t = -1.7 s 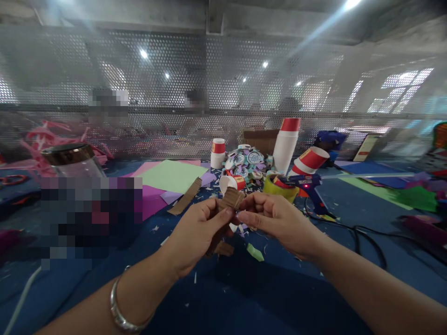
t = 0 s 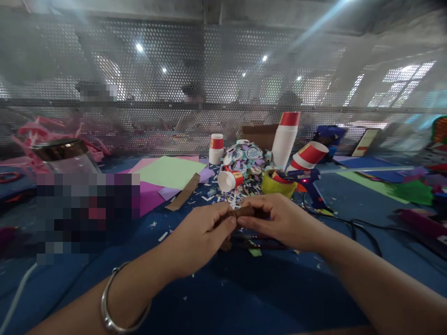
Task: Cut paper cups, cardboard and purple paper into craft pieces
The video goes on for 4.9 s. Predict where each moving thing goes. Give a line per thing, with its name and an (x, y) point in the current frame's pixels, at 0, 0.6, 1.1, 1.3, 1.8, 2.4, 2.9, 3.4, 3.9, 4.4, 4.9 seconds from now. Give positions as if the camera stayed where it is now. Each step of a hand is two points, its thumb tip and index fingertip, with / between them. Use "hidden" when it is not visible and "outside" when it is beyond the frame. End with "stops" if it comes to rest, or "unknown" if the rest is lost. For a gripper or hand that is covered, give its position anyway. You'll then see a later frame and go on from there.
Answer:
corrugated cardboard strip: (225, 221) (196, 216) (178, 214) (171, 213) stops
small cardboard square: (242, 212) (248, 223) (249, 203) (245, 207) (226, 222) (220, 226) (228, 213) (229, 219) stops
small cardboard scrap: (226, 245) (226, 245) (226, 245) (226, 245) (226, 245) (226, 245) (226, 245) (225, 244) (229, 211) (219, 209) (219, 209)
left hand: (238, 217)/(234, 234) (223, 233)/(212, 248) (203, 195)/(201, 188) (235, 206)/(232, 195) (226, 216)/(222, 215) (227, 242)/(225, 209) (234, 227)/(231, 208) (226, 242)/(222, 234) (228, 213)/(231, 214) (210, 202)/(219, 201) (189, 197)/(191, 185)
right hand: (236, 219)/(245, 225) (239, 239)/(257, 245) (242, 210)/(246, 217) (243, 215)/(246, 220) (233, 220)/(233, 224) (244, 218)/(247, 223) (260, 227)/(265, 230) (262, 216)/(264, 217) (254, 214)/(260, 217) (249, 210)/(256, 215) (251, 208)/(255, 214)

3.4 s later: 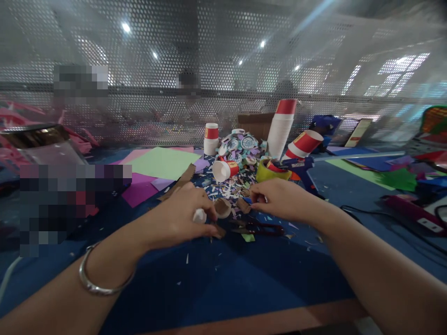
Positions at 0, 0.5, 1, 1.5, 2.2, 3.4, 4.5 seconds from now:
light purple paper sheet: (161, 183) (161, 183) (161, 183) hidden hidden (214, 175) (225, 248)
small cardboard scrap: (218, 232) (223, 200) (213, 199) stops
left hand: (219, 230)/(215, 223) (221, 201)/(224, 203) (203, 192)/(212, 190) (182, 188)/(184, 176) (168, 181)/(162, 175) (193, 178)/(196, 185) (216, 282)/(231, 266)
right hand: (256, 205)/(258, 206) (248, 203)/(254, 206) (243, 199)/(249, 204) (245, 197)/(248, 203) (245, 197)/(248, 202) (243, 187)/(238, 180) (271, 270)/(256, 276)

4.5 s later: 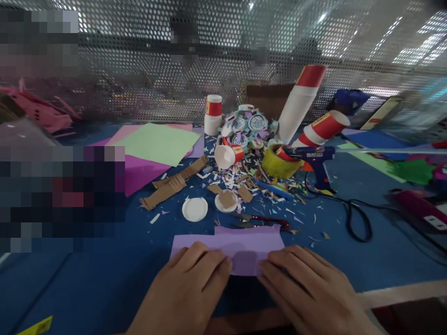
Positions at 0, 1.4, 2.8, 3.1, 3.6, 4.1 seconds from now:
left hand: (219, 281)/(234, 264) (199, 253)/(186, 272) (191, 250)/(181, 265) (190, 253)/(177, 267) (191, 252)/(173, 270) (186, 252)/(168, 261)
right hand: (277, 273)/(259, 273) (267, 248)/(273, 265) (267, 247)/(275, 257) (269, 247)/(276, 252) (281, 246)/(279, 245) (287, 256)/(280, 256)

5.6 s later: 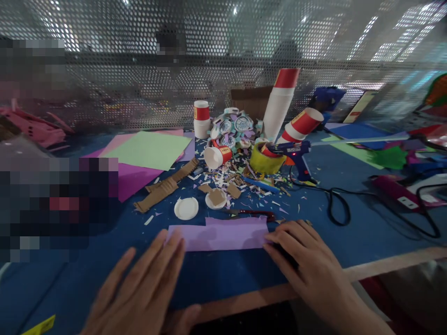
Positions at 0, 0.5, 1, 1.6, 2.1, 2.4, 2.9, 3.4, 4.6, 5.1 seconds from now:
light purple paper sheet: (218, 235) (218, 235) (218, 236) (219, 236) (222, 253) (227, 253) (211, 272) (204, 272) stops
red-handled snips: (251, 215) (251, 215) (251, 215) (251, 215) (251, 215) (251, 217) (251, 218) (293, 262) (294, 292) (289, 291)
left hand: (192, 303)/(190, 247) (225, 296)/(222, 248) (213, 293)/(214, 249) (175, 275)/(178, 245) (181, 263)/(181, 243) (219, 278)/(231, 258) (183, 288)/(192, 289) (219, 276)/(223, 288) (221, 274)/(224, 283) (235, 295)/(264, 278)
right hand: (272, 246)/(266, 244) (246, 271)/(235, 249) (273, 268)/(260, 243) (276, 261)/(264, 247) (277, 237)/(266, 229) (264, 214)/(254, 214) (254, 219)/(252, 223) (306, 277)/(301, 276) (333, 315)/(301, 303) (337, 310)/(297, 301)

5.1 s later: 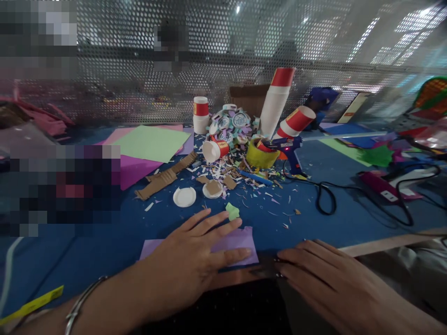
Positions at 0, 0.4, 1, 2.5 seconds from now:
red-handled snips: (275, 268) (268, 265) (264, 270) (256, 276)
left hand: (226, 270)/(252, 255) (220, 262)/(254, 255) (224, 265)/(253, 254) (223, 265)/(252, 257)
right hand: (312, 276)/(280, 274) (315, 283)/(275, 274) (313, 295)/(274, 280) (300, 295)/(263, 284)

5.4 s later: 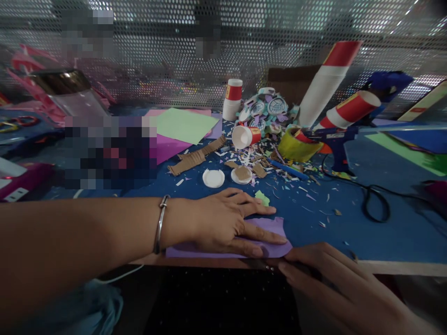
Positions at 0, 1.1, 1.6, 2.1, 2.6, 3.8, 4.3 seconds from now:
red-handled snips: (272, 264) (269, 254) (275, 259) (270, 258) (262, 259) (250, 261) (238, 262)
left hand: (264, 255)/(287, 242) (247, 237)/(272, 234) (248, 241)/(270, 242) (246, 243)/(271, 241) (245, 243)/(271, 241) (245, 243)/(270, 240) (239, 246)/(261, 224)
right hand: (317, 293)/(276, 270) (313, 273)/(274, 261) (328, 283)/(284, 268) (306, 272)/(276, 264) (299, 277)/(266, 264) (275, 269)/(255, 271) (266, 277)/(240, 272)

